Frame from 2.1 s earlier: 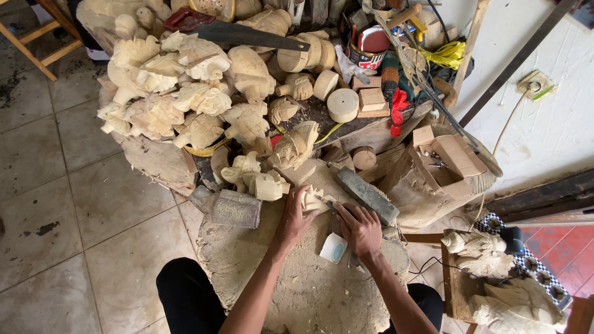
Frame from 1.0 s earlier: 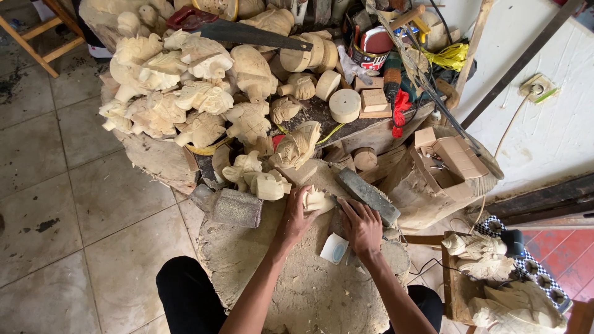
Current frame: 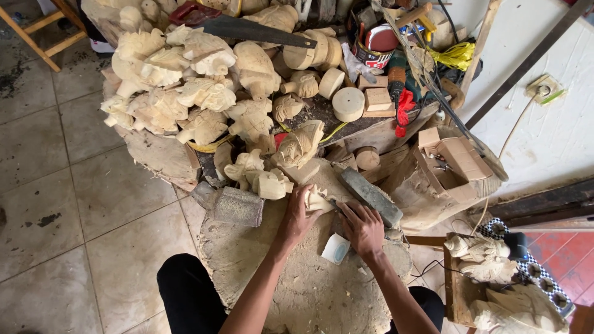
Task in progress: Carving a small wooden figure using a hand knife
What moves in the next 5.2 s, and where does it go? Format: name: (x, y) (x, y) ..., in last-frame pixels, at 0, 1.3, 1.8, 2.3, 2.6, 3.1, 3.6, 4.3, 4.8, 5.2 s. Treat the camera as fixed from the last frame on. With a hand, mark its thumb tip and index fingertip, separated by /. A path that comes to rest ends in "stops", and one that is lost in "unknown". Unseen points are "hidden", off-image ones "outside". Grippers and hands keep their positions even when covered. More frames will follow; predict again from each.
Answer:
dark carving knife: (339, 207) (347, 203) (341, 214) (341, 209) (357, 205) (356, 199) (348, 202) (342, 200) (340, 198) (337, 198)
left hand: (323, 212)/(312, 185) (324, 213)/(310, 183) (325, 213)/(311, 183) (324, 218)/(313, 185) (321, 218)/(311, 182) (322, 215)/(328, 179) (339, 215)/(314, 178) (326, 217)/(317, 182) (320, 220)/(316, 184) (321, 217)/(314, 185)
right hand: (339, 214)/(340, 206) (345, 209)/(343, 195) (339, 219)/(338, 208) (341, 216)/(338, 202) (356, 210)/(354, 196) (353, 206)/(352, 193) (348, 209)/(344, 195) (347, 208)/(344, 194) (345, 205)/(340, 193) (344, 206)/(339, 194)

